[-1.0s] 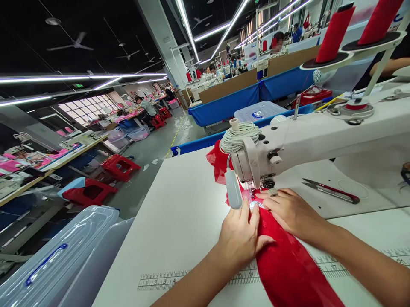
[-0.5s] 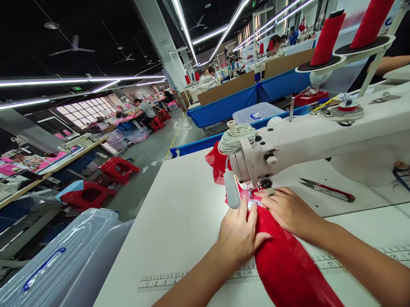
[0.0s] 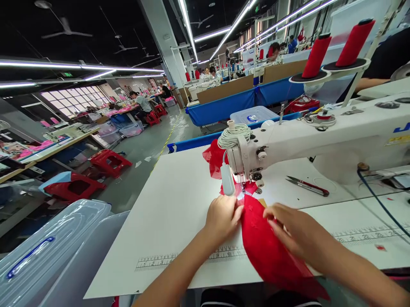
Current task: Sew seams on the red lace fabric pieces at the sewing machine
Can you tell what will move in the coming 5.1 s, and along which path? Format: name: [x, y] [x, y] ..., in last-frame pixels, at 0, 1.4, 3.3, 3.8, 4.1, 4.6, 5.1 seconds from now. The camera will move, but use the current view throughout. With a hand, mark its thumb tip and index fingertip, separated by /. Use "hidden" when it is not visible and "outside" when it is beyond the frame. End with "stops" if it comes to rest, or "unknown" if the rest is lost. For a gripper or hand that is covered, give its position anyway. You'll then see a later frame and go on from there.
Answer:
red lace fabric piece: [266, 239] [272, 229] [263, 232] stops
left hand: [238, 206]/[237, 212] [260, 235]/[284, 245] [239, 205]/[233, 212] [245, 207]/[243, 213] [238, 206]/[245, 202] [236, 203]/[242, 199] [233, 202]/[241, 198]
right hand: [272, 219]/[268, 226] [277, 205]/[273, 210] [261, 211]/[250, 210] [263, 211]/[251, 211] [263, 210]/[251, 210] [264, 209]/[251, 209] [263, 206]/[251, 207]

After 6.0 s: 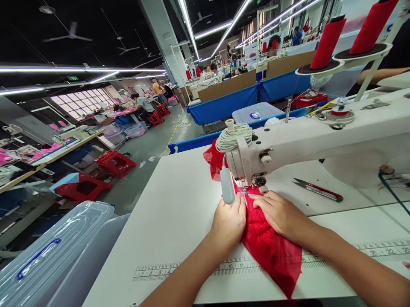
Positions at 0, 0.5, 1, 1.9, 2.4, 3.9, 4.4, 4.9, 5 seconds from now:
red lace fabric piece: [266, 242] [265, 240] [269, 238] [268, 237] [266, 234] [265, 226] stops
left hand: [236, 207]/[244, 201] [237, 206]/[245, 204] [264, 237]/[252, 215] [264, 239]/[251, 205] [261, 235]/[250, 203] [265, 244]/[251, 206] [268, 247]/[252, 225] [271, 248]/[255, 213] [271, 251]/[254, 212]
right hand: [269, 210]/[254, 212] [260, 212]/[252, 210] [272, 217]/[255, 214] [269, 211]/[256, 210] [269, 210]/[254, 208] [270, 207]/[259, 213] [267, 210]/[254, 212] [271, 214]/[258, 217] [270, 217]/[257, 217]

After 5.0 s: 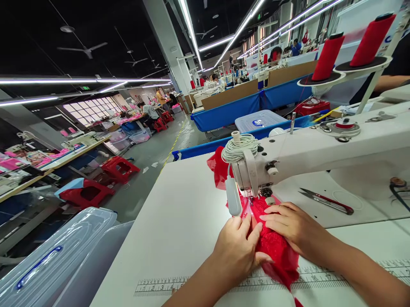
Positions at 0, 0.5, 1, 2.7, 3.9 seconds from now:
red lace fabric piece: [271, 239] [269, 236] [267, 232] [263, 230] [266, 226]
left hand: [280, 267]/[261, 223] [276, 265]/[259, 220] [274, 258]/[256, 214] unknown
right hand: [278, 229]/[264, 229] [275, 225]/[262, 223] [274, 223]/[258, 217] [282, 223]/[260, 222] [279, 226]/[276, 233]

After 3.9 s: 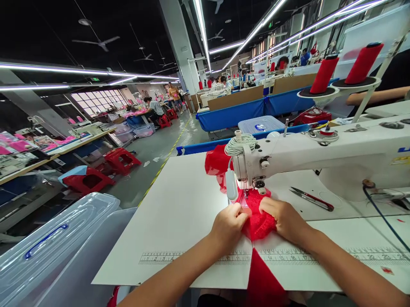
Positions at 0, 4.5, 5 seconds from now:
red lace fabric piece: [256, 214] [253, 208] [254, 199]
left hand: [241, 217]/[248, 219] [236, 210]/[244, 214] [249, 213]/[240, 208]
right hand: [268, 215]/[265, 221] [260, 208]/[263, 214] [263, 202]/[264, 206]

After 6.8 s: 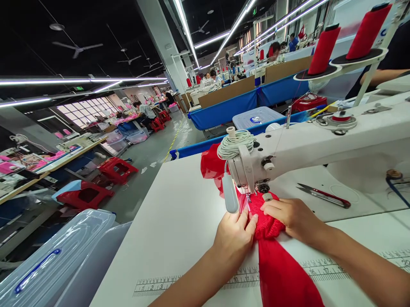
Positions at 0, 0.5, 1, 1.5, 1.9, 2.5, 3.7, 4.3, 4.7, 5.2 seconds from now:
red lace fabric piece: [263, 215] [262, 216] [263, 215] [263, 215] [263, 215] [262, 214] [258, 207] [258, 208] [261, 215] [257, 205]
left hand: [247, 219]/[254, 215] [242, 216]/[252, 211] [242, 217]/[251, 210] [245, 218]/[253, 213] [243, 219]/[251, 212] [246, 220]/[254, 217] [254, 219]/[256, 226] [251, 218]/[252, 224] [249, 221]/[253, 226] [242, 211]/[250, 217]
right hand: [277, 214]/[267, 219] [275, 210]/[266, 215] [277, 212]/[267, 214] [281, 212]/[275, 218] [278, 212]/[272, 217] [278, 218]/[263, 211] [265, 220]/[261, 219] [267, 220]/[261, 220] [290, 218]/[271, 220] [281, 211]/[268, 212]

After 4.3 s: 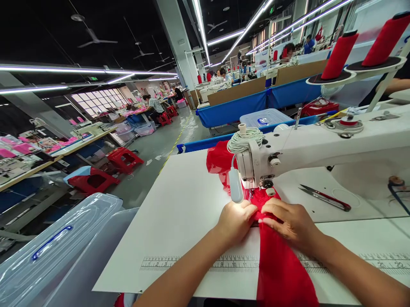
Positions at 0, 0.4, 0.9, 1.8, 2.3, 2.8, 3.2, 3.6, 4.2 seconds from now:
red lace fabric piece: [259, 202] [262, 209] [259, 199] [261, 196] [263, 204] [262, 209] stops
left hand: [252, 211]/[253, 217] [250, 214]/[253, 218] [244, 204]/[251, 210] [245, 202]/[246, 210] [247, 207]/[247, 218] [252, 216]/[254, 221] [273, 246]/[257, 213] [274, 246]/[258, 213] [274, 243]/[259, 211]
right hand: [268, 213]/[262, 213] [289, 214]/[272, 214] [281, 207]/[269, 206] [285, 193]/[273, 191] [278, 204]/[266, 201] [284, 211]/[266, 212] [287, 213]/[268, 213] stops

